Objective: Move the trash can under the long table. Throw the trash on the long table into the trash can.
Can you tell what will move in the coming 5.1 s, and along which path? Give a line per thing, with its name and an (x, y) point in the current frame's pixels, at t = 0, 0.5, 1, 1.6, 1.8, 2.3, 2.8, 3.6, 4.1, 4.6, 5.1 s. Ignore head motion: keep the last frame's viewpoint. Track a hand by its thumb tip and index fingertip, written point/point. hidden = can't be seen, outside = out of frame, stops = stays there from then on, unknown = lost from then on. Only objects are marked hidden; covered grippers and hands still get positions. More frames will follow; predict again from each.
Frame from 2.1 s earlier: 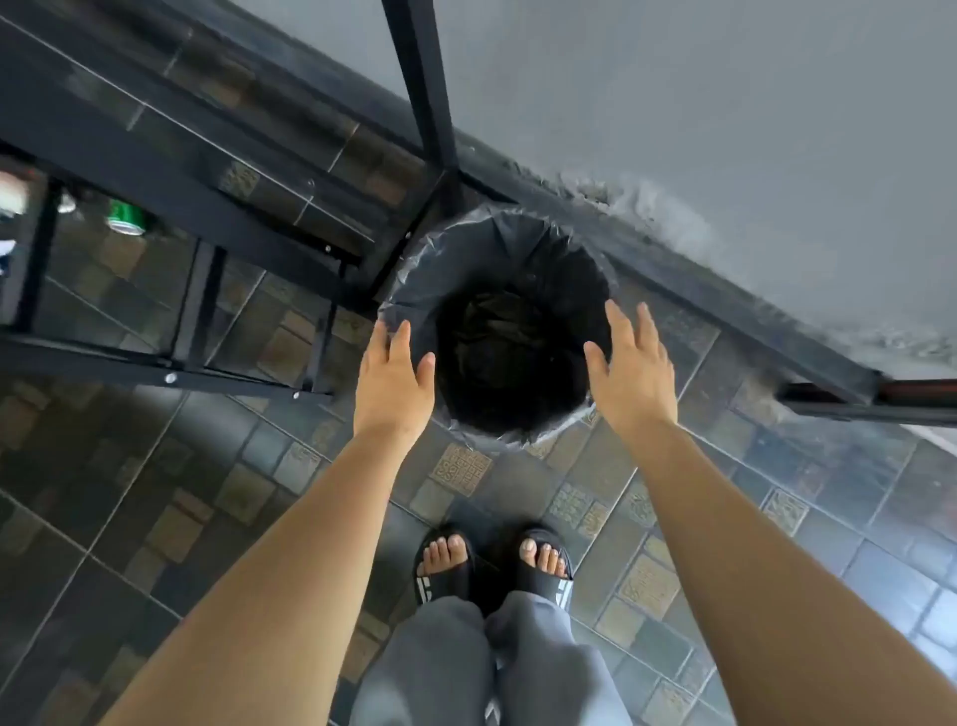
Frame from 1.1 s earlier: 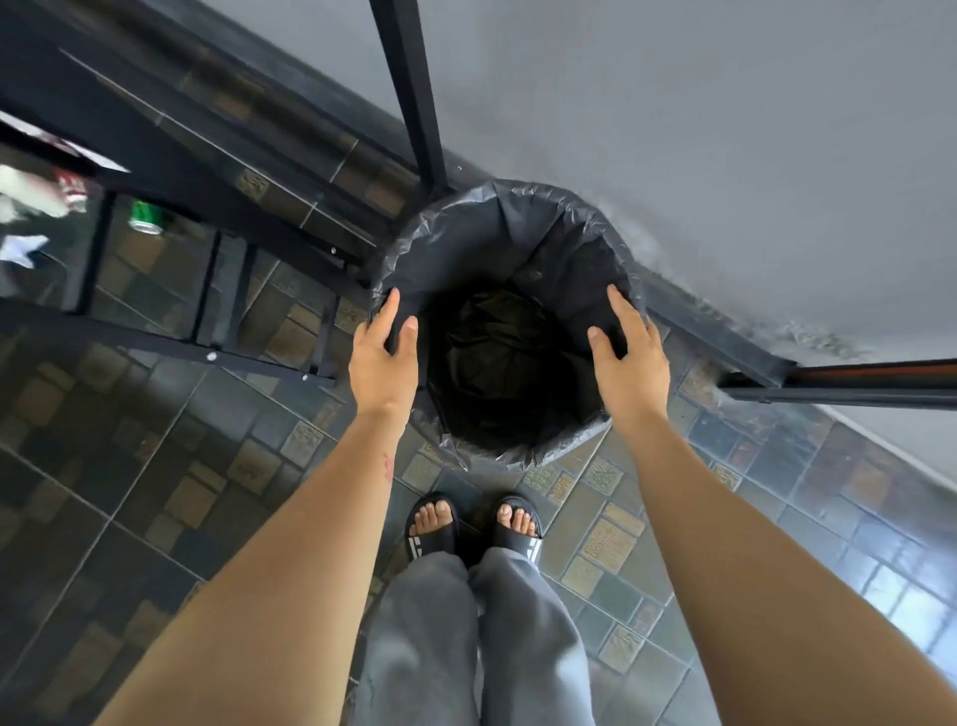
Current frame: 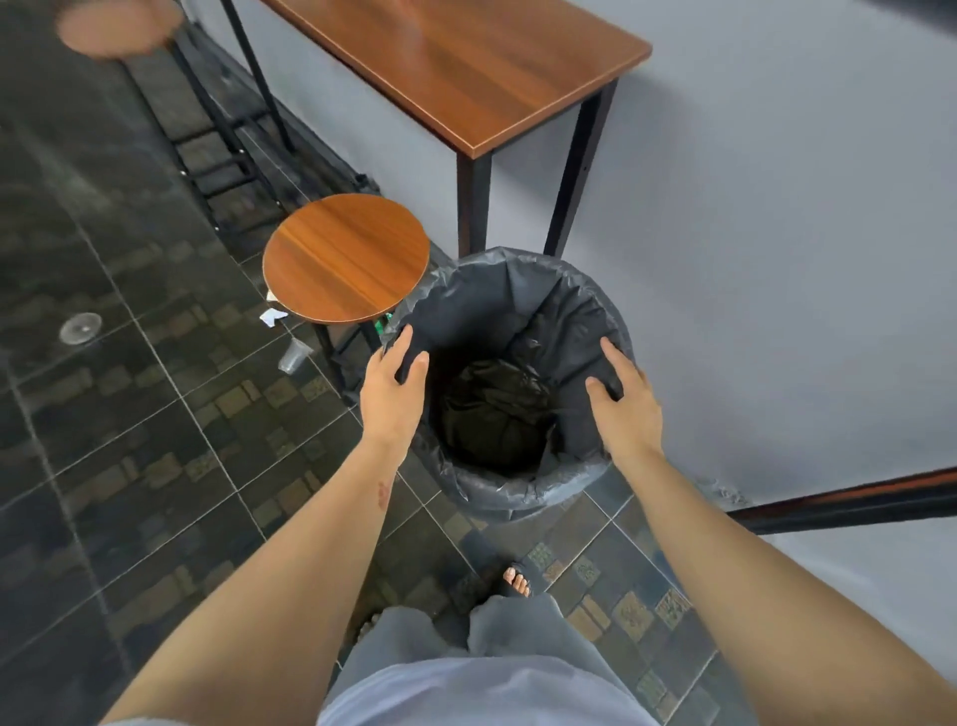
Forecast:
trash can with black liner: (505, 383) (267, 420) (76, 357) (65, 178) (90, 142) (137, 91) (195, 81) (199, 70) (189, 59) (175, 61) (189, 69)
white paper cup: hidden hidden outside outside outside outside outside outside outside (207, 65) (245, 123)
left hand: (419, 351)/(406, 324) (148, 402)/(133, 368) outside outside (2, 123)/outside (76, 58)/(86, 28) (143, 54)/(152, 15) (139, 26)/outside (132, 10)/outside (125, 12)/outside (143, 11)/outside
right hand: (593, 376)/(605, 335) (360, 391)/(368, 344) (159, 308)/(167, 264) (136, 144)/(144, 108) (152, 118)/(167, 87) (189, 91)/(216, 69) (246, 79)/(276, 59) outside outside (177, 71)/(179, 29) (164, 13)/outside

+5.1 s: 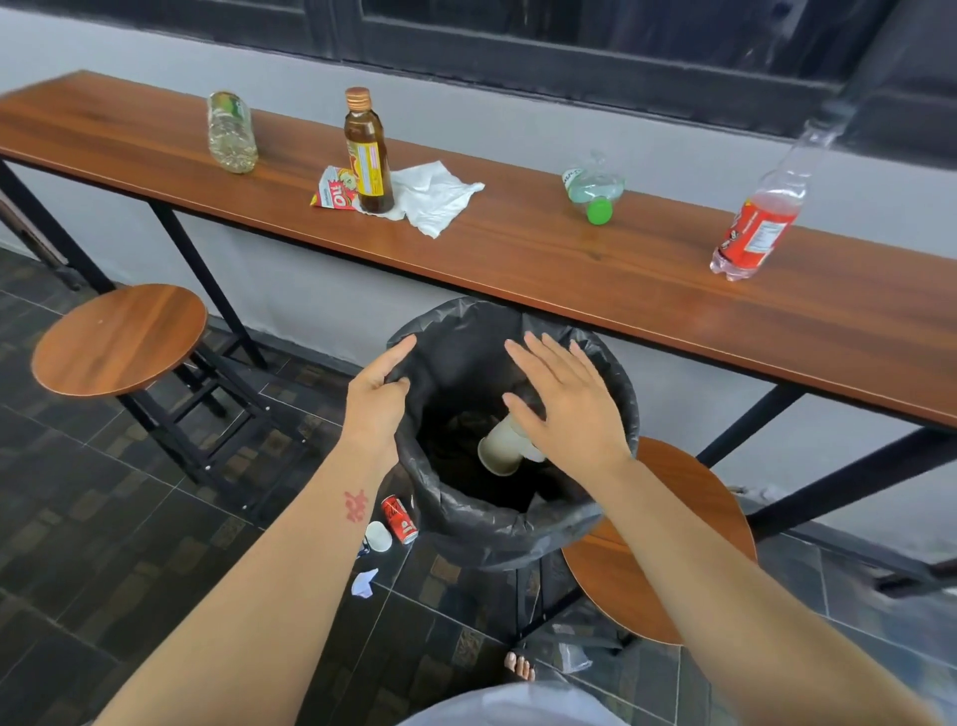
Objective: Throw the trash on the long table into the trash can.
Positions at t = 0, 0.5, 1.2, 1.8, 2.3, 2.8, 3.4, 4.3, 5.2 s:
trash can with black liner: (511, 431) (539, 430) (547, 420) (515, 432) (495, 435) (478, 438) (496, 405) (412, 392) (281, 387)
clear bottle with red label: (766, 219) (766, 219) (763, 211) (501, 389) (484, 468) (442, 474) stops
crushed clear bottle with green cap: (594, 187) (594, 187) (594, 187) (594, 187) (594, 187) (594, 187) (594, 187) (499, 192) (225, 364)
left hand: (407, 378)/(417, 333) (435, 368)/(448, 330) (443, 362)/(455, 325) (405, 376)/(413, 331) (382, 391)/(390, 334) (373, 405)/(381, 347) (392, 388)/(399, 327) (311, 347)/(320, 305) (196, 338)/(195, 291)
right hand: (507, 389)/(509, 339) (709, 259)/(800, 240) (714, 239)/(766, 234) (500, 439)/(521, 393) (501, 467)/(498, 422) (522, 305)/(545, 257) (571, 209)/(596, 161) (516, 235)/(534, 181) (303, 403)/(289, 369)

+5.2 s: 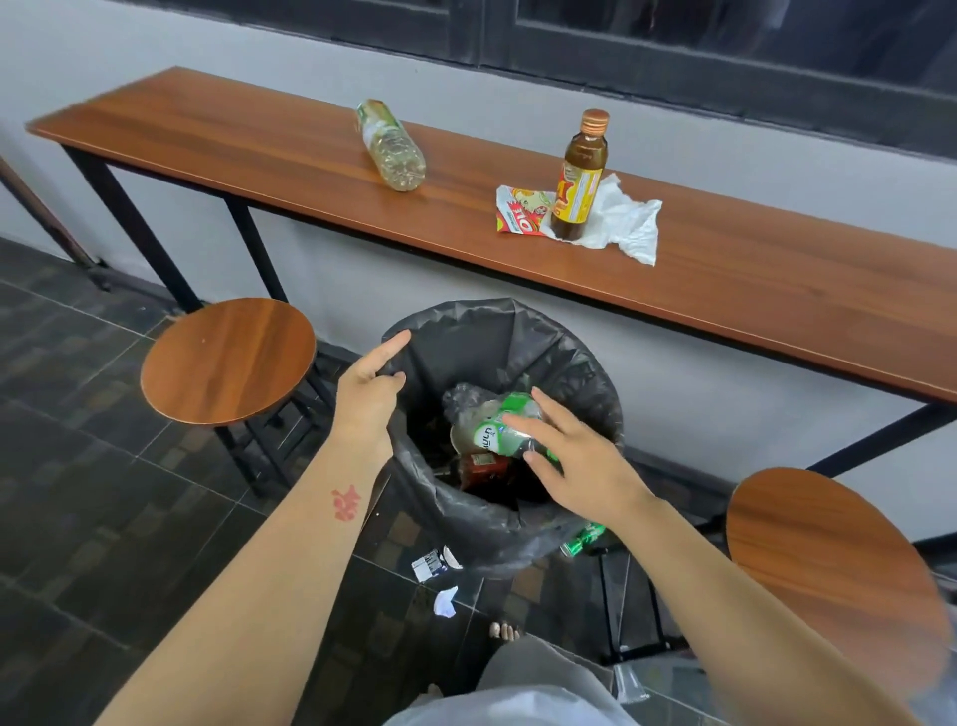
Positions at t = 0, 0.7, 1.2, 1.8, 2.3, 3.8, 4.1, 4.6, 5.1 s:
trash can with black liner: (501, 434) (498, 394) (504, 391) (519, 394) (508, 398) (491, 396) (488, 388) (463, 381) (370, 353)
crushed clear bottle with green cap: (493, 421) (518, 374) stops
brown glass bottle with yellow label: (580, 177) (588, 158) (587, 162) (510, 408) (531, 415) (531, 415) (531, 415) hidden hidden
white tissue: (624, 220) (624, 220) (624, 220) (624, 220) (624, 220) (449, 283) (455, 388) (393, 434) (393, 434)
colorful snack wrapper: (523, 211) (523, 211) (523, 211) (523, 211) (523, 211) (499, 251) (445, 361) (421, 409) (421, 409)
left hand: (402, 379)/(410, 330) (394, 347)/(400, 303) (405, 343)/(412, 298) (416, 342)/(418, 300) (414, 344)/(417, 301) (388, 340)/(392, 301) (382, 348)/(379, 302) (353, 354)/(348, 309) (263, 318)/(255, 272)
right hand: (526, 451)/(507, 413) (557, 182)/(621, 154) (548, 196)/(579, 169) (513, 431)/(506, 403) (515, 288)/(521, 264) (523, 298)/(509, 282) (507, 384)/(483, 365) (459, 396)/(450, 376) (361, 262)/(363, 242)

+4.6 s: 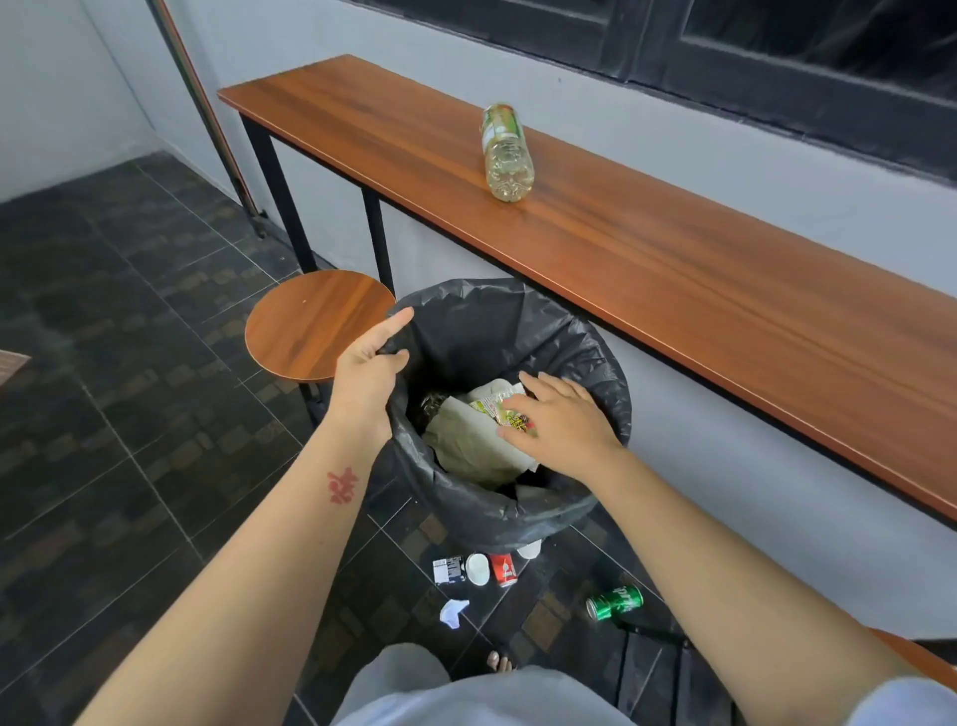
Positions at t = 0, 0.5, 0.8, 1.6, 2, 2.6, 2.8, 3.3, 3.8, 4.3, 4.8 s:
trash can with black liner: (505, 412) (427, 359) (385, 329) (375, 316) (368, 318) (380, 319) (379, 319) (375, 317) (371, 316) (397, 391) (412, 552)
yellowish plastic bottle with yellow cap: (505, 153) (505, 153) (505, 153) (464, 149) (350, 238) (362, 296) (357, 310) stops
left hand: (404, 354)/(410, 310) (337, 298)/(340, 254) (303, 268)/(309, 232) (294, 252)/(299, 218) (295, 252)/(300, 218) (297, 249)/(300, 218) (297, 249)/(299, 217) (296, 249)/(301, 219) (301, 258)/(299, 226) (316, 334)/(317, 300) (320, 512)/(323, 469)
right hand: (499, 425)/(499, 400) (435, 266)/(443, 246) (453, 180)/(487, 145) (466, 188)/(490, 141) (383, 291)/(391, 244) (385, 324)/(392, 286) (386, 310)/(403, 284) (436, 308)/(464, 283) (442, 318)/(468, 287) (480, 394)/(508, 355) (500, 544)/(521, 497)

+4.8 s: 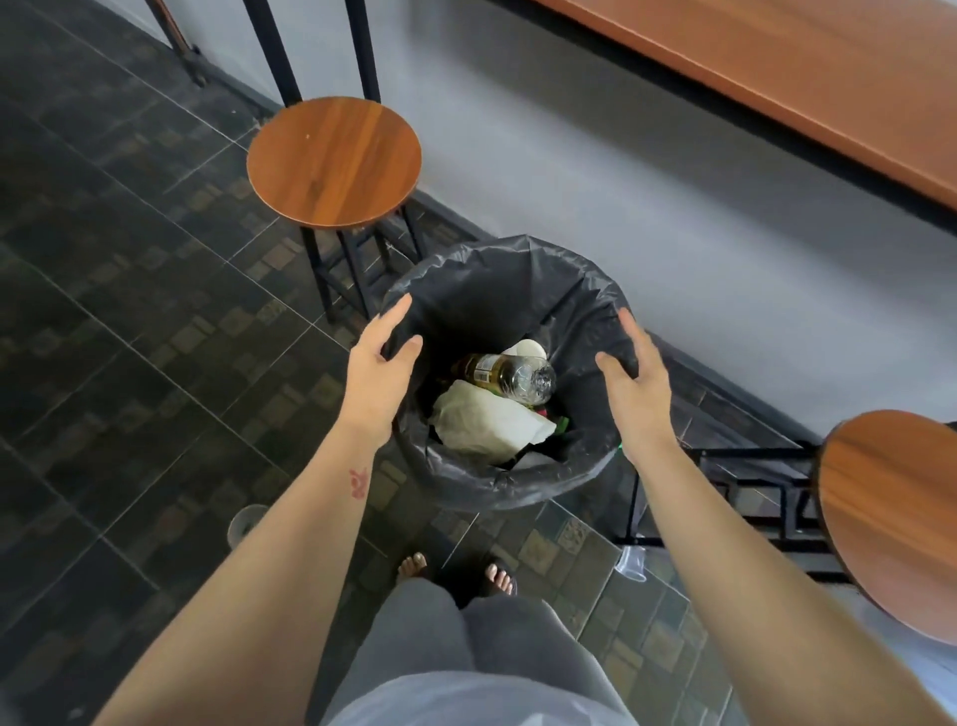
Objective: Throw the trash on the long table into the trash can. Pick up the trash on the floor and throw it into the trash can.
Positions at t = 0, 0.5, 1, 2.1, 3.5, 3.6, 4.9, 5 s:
trash can with black liner: (507, 371) (454, 425) (418, 439) (377, 423) stops
white paper cup: (501, 414) (501, 414) (501, 414) (501, 414) (501, 422) (502, 422) (395, 401) (399, 401)
left hand: (415, 336)/(411, 293) (379, 425)/(368, 391) (366, 451)/(353, 434) (337, 424)/(315, 415) (485, 461)/(486, 445) (484, 456)/(484, 440) (376, 422)/(356, 407) (375, 421)/(356, 407)
right hand: (601, 352)/(622, 305) (521, 405)/(528, 370) (456, 415)/(456, 390) (413, 400)/(417, 377) (500, 423)/(504, 406) (501, 424)/(504, 408) (402, 405)/(400, 382) (405, 405)/(404, 383)

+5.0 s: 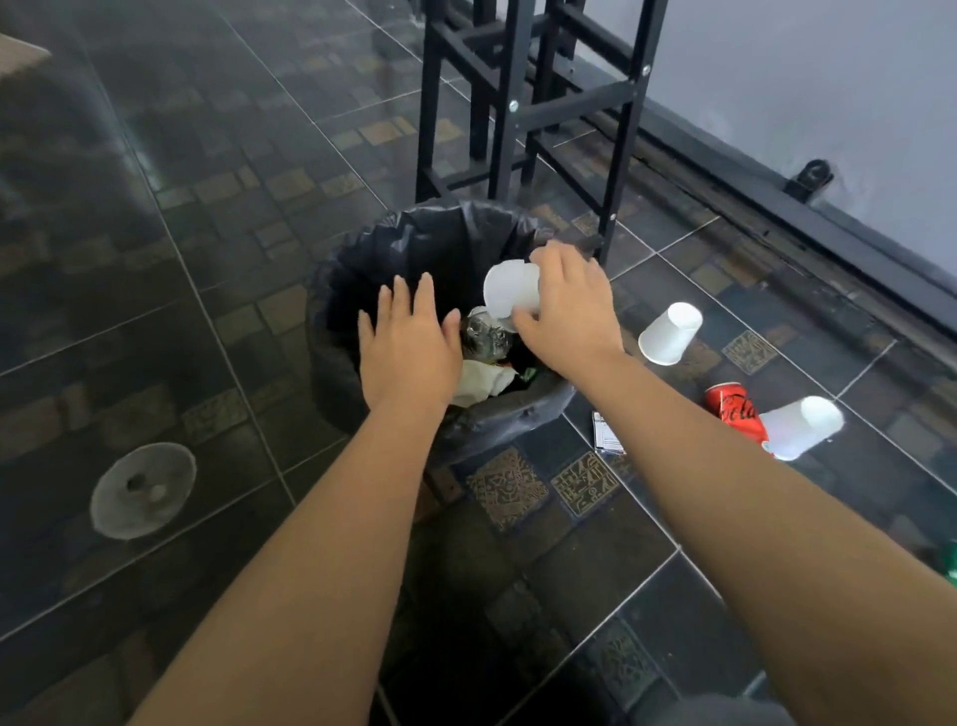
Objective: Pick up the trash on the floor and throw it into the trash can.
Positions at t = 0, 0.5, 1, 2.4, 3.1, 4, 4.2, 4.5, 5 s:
white paper cup: (513, 289) (535, 310) (535, 310) (535, 310) (535, 310) (535, 310) (535, 310) (535, 310) hidden
dark blue gum packet: (607, 434) (607, 434) (607, 434) (619, 454) (600, 245) (514, 327) (494, 346) (464, 374) hidden
red Coca-Cola can: (737, 413) (737, 413) (737, 413) (739, 421) (696, 268) (460, 348) (460, 348) (460, 348) hidden
left hand: (448, 308)/(418, 268) (515, 320)/(487, 292) (678, 419)/(651, 378) (632, 473)/(622, 417) (586, 292)/(592, 265) (414, 320)/(387, 294) (458, 324)/(424, 298) (643, 335)/(606, 297) (855, 473)/(839, 416)
right hand: (523, 304)/(537, 254) (599, 325)/(621, 275) (729, 429)/(759, 389) (728, 456)/(750, 409) (674, 324)/(712, 265) (508, 316)/(508, 268) (559, 330)/(557, 284) (696, 359)/(701, 320) (944, 543)/outside

